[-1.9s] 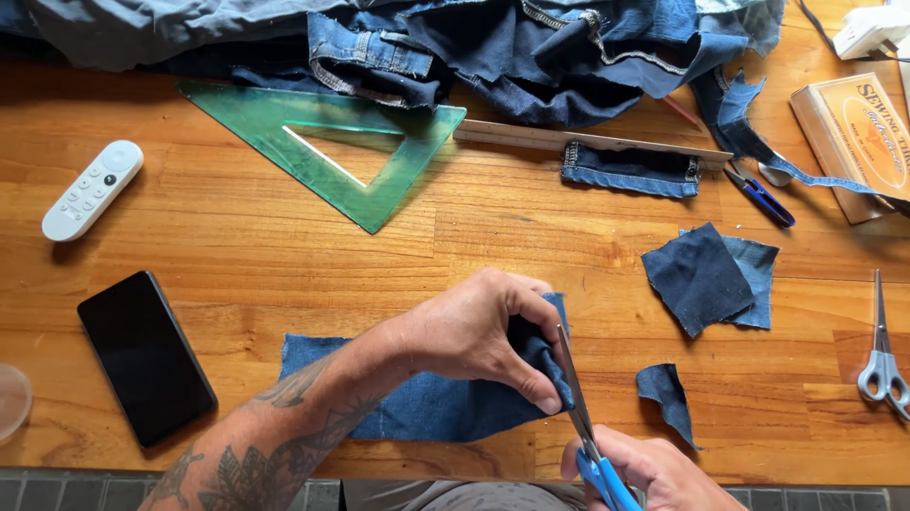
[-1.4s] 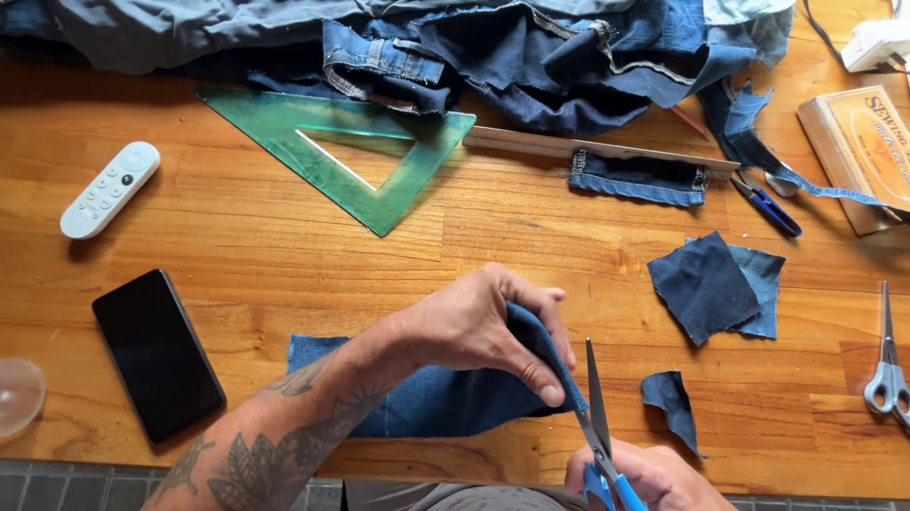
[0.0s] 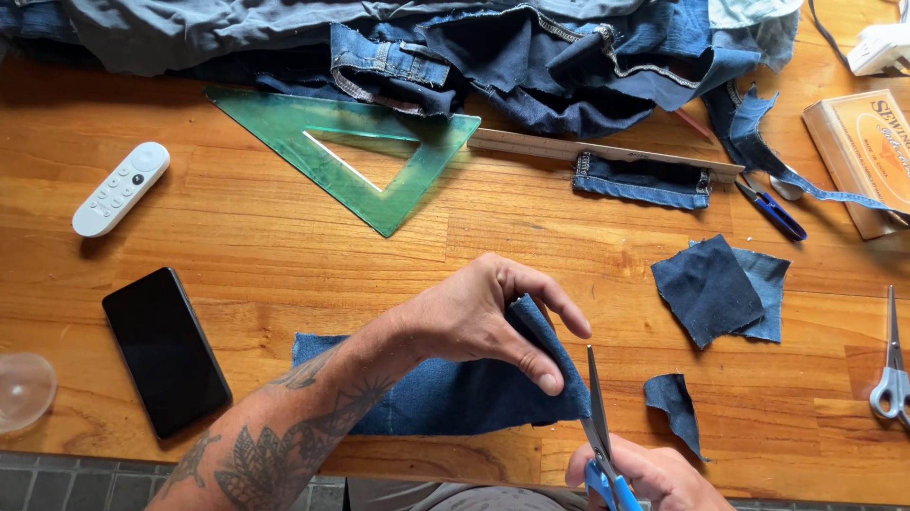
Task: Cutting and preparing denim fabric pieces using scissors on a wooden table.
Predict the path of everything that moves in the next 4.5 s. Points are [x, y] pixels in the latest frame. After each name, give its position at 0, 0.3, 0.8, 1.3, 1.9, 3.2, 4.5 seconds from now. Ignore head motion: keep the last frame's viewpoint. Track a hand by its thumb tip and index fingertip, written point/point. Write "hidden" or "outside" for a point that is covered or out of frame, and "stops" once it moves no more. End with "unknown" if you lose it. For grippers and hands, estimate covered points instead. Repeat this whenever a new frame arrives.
blue-handled scissors: [601, 457] [599, 456] [617, 458] [608, 456] [601, 460] [588, 446] [602, 428]
long blue denim strip: [452, 393] [452, 393] [458, 398] [458, 397] [458, 406] [453, 419] [475, 414]
left hand: [557, 388]/[584, 338] [557, 391]/[574, 346] [549, 393]/[572, 363] [559, 390]/[558, 375] [550, 412]/[568, 390] [556, 436]/[558, 409] [560, 381]/[567, 366]
right hand: [659, 484]/[577, 486] [667, 488]/[577, 486] outside/[588, 510] [681, 496]/[575, 502] [679, 497]/[580, 510] [587, 505]/[560, 489] [608, 496]/[557, 459]

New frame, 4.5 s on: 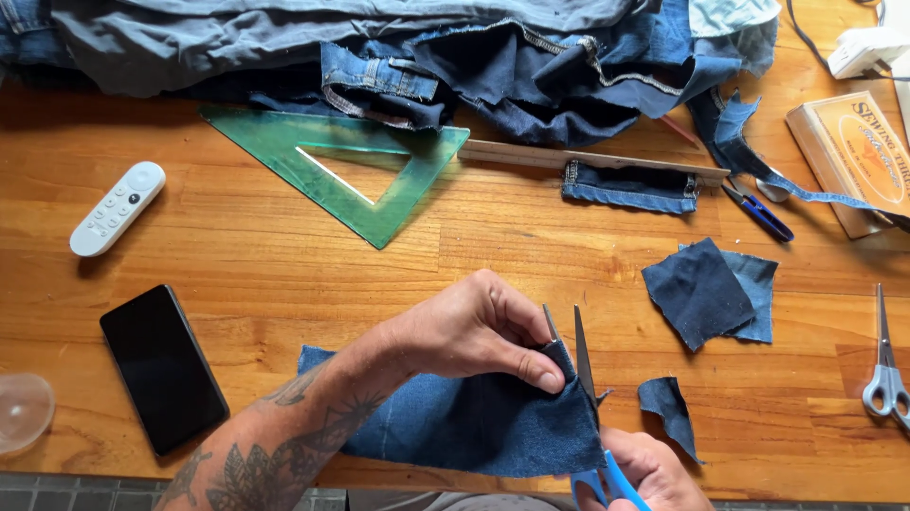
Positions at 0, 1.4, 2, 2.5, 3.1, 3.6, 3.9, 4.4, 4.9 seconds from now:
blue-handled scissors: [597, 433] [753, 282] [595, 310] [685, 370] [615, 483] [598, 452] [597, 447] [604, 456] [602, 458]
long blue denim strip: [469, 422] [487, 383] [501, 368] [481, 398] [517, 372] [523, 382] [522, 380] [529, 382] [528, 385]
dark denim square: hidden [647, 325] [696, 273] stops
left hand: [552, 387]/[560, 372] [583, 328]/[592, 291] [513, 339]/[499, 326] [538, 392]/[555, 361] [521, 403]/[586, 313] [520, 418]/[591, 329] [518, 415]/[588, 327] [525, 417]/[595, 329] [526, 422]/[600, 337]
right hand: [603, 501]/[553, 465] [692, 312]/[711, 280] [618, 337]/[616, 301] [640, 377]/[654, 340] outside outside/[586, 486] outside/[594, 491] outside/[597, 497] outside/[578, 487]

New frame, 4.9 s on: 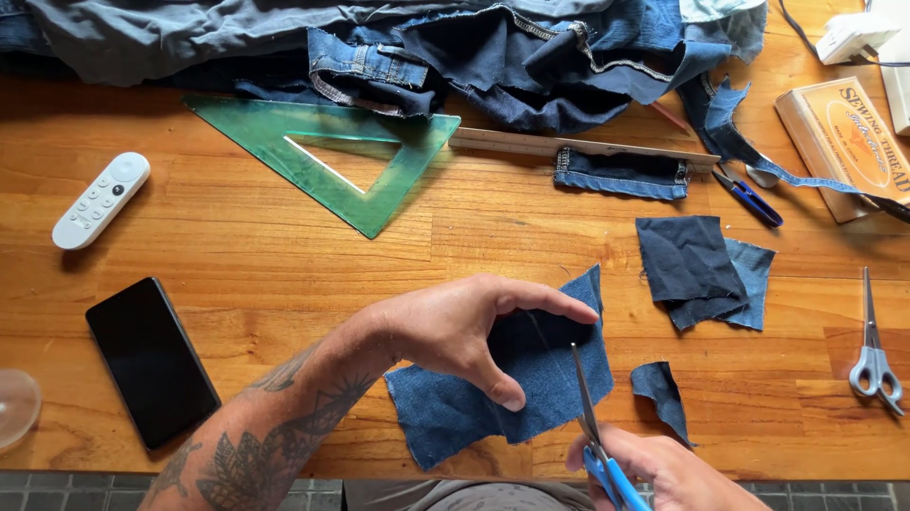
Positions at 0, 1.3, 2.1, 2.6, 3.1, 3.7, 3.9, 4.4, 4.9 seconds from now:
blue-handled scissors: [596, 444] [606, 455] [611, 458] [600, 460] [598, 457] [593, 461] [587, 456] [580, 446] [590, 433]
long blue denim strip: [522, 372] [493, 394] [496, 392] [496, 403] [494, 406] [494, 415] [492, 417] [492, 420] [493, 409]
left hand: [520, 409]/[593, 323] [551, 390]/[572, 340] [549, 390]/[569, 359] [553, 407]/[571, 388] [553, 412]/[564, 393] [550, 421]/[555, 402] [546, 424]/[556, 402] [553, 436]/[560, 416] [543, 428]/[576, 388]
right hand: [588, 508]/[573, 474] [597, 498]/[606, 500] [600, 495]/[594, 494] [642, 495]/[578, 493] [594, 507]/[580, 503] [667, 493]/[568, 499] [643, 499]/[569, 495] [657, 476]/[556, 477] [579, 503]/[562, 471]

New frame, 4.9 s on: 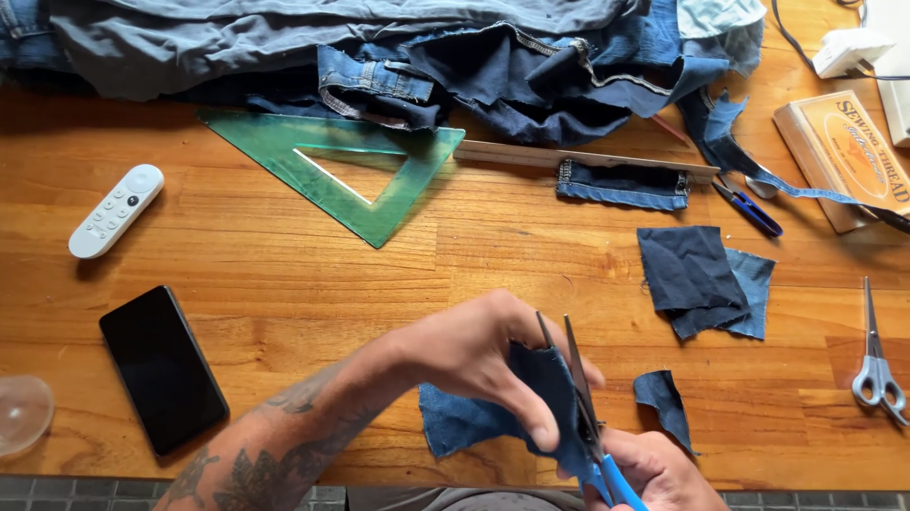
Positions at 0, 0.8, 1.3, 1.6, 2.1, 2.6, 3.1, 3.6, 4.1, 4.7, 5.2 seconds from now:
blue-handled scissors: [593, 440] [602, 410] [595, 405] [592, 400] [679, 323] [641, 285] [761, 283] [626, 287] [636, 416] [606, 407] [606, 407]
long blue denim strip: [498, 414] [523, 420] [521, 419] [521, 421] [523, 392] [520, 377] [544, 343] [524, 302] [510, 288] [526, 328] [522, 330]
left hand: [547, 433]/[579, 394] [570, 378]/[561, 375] [566, 383]/[560, 376] [570, 385]/[558, 381] [569, 332]/[572, 341] [572, 294]/[585, 292] [546, 317]/[500, 269] [511, 277]/[513, 228] [514, 315]/[525, 258] [533, 361]/[559, 295] [532, 363]/[558, 297]
right hand: [583, 510]/[566, 478] [605, 495]/[558, 455] [608, 489]/[548, 453] [592, 479]/[555, 449] [619, 364]/[627, 314] [595, 326]/[601, 291] [710, 289]/[758, 254] [618, 341]/[596, 294] [657, 468]/[625, 450] [643, 480]/[611, 450] [618, 473]/[622, 455]

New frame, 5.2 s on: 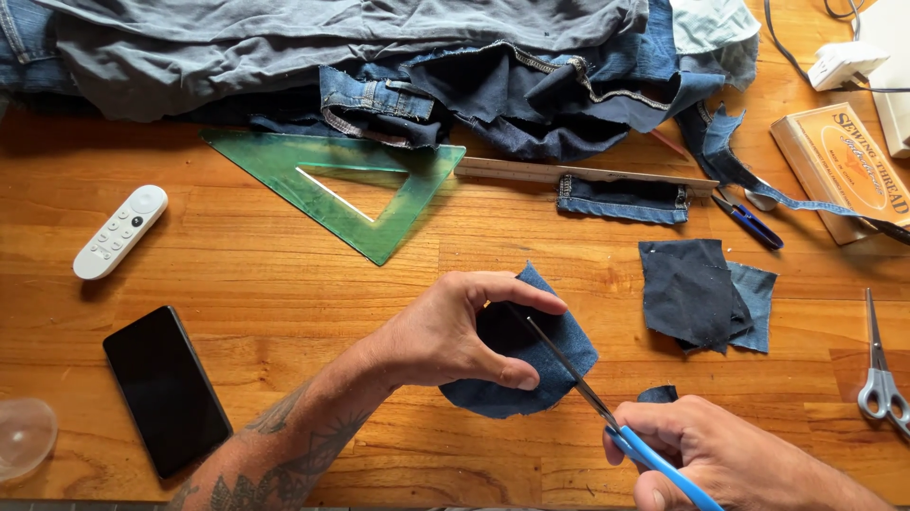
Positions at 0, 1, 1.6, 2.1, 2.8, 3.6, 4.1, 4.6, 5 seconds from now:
blue-handled scissors: [611, 423] [613, 429] [609, 434] [615, 438] [617, 446] [614, 448] [618, 457] [609, 460] [610, 457]
long blue denim strip: [526, 348] [533, 351] [533, 355] [554, 353] [561, 381] [543, 395] stops
left hand: [537, 381]/[561, 314] [539, 390]/[568, 321] [539, 393]/[570, 318] [543, 357]/[549, 326] [532, 378]/[556, 331] [545, 401]/[556, 377] [550, 406]/[559, 383] [542, 419]/[562, 395] [545, 418]/[559, 397]
right hand: [625, 491]/[628, 471] [633, 494]/[630, 480] [629, 496]/[616, 477] [629, 480]/[610, 473] [624, 477]/[612, 477] [620, 501]/[603, 482] outside/[598, 493] outside/[594, 506] outside/[599, 503]

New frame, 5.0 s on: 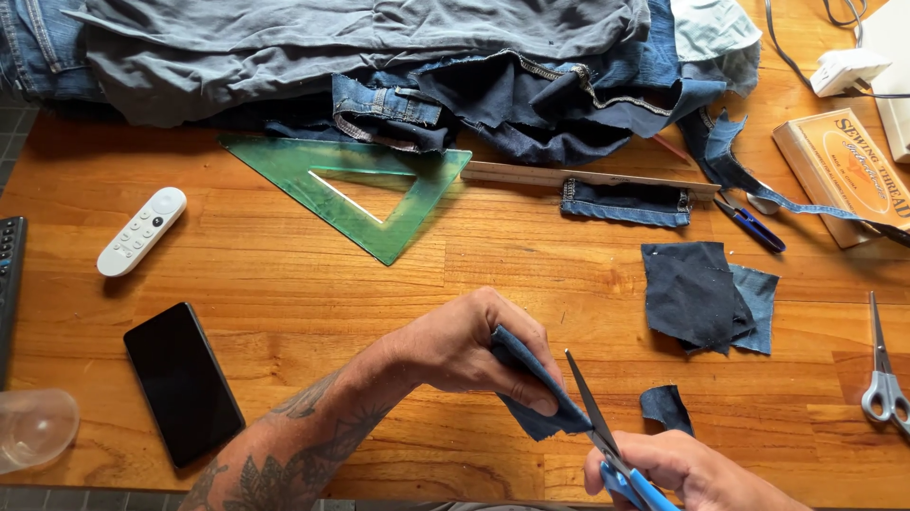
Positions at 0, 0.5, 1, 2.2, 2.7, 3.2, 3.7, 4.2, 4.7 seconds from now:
blue-handled scissors: [610, 453] [606, 454] [600, 452] [607, 434] [603, 433] [599, 427] [602, 430] [582, 433] [591, 433]
long blue denim strip: [540, 386] [541, 389] [538, 391] [547, 397] [549, 403] [550, 406] [550, 383] [522, 397] [524, 402]
left hand: [546, 412]/[559, 392] [552, 422]/[561, 402] [553, 426]/[563, 410] [544, 385]/[563, 352] [550, 397]/[568, 376] [550, 399]/[583, 345] [538, 346]/[545, 337] [538, 400]/[555, 379] [540, 406]/[546, 392]
right hand: outside/[599, 498] [620, 510]/[591, 496] [600, 508]/[583, 491] [622, 494]/[584, 480] [600, 501]/[573, 473] [613, 505]/[561, 465] [631, 506]/[556, 439] [602, 498]/[542, 441] [589, 429]/[559, 463]

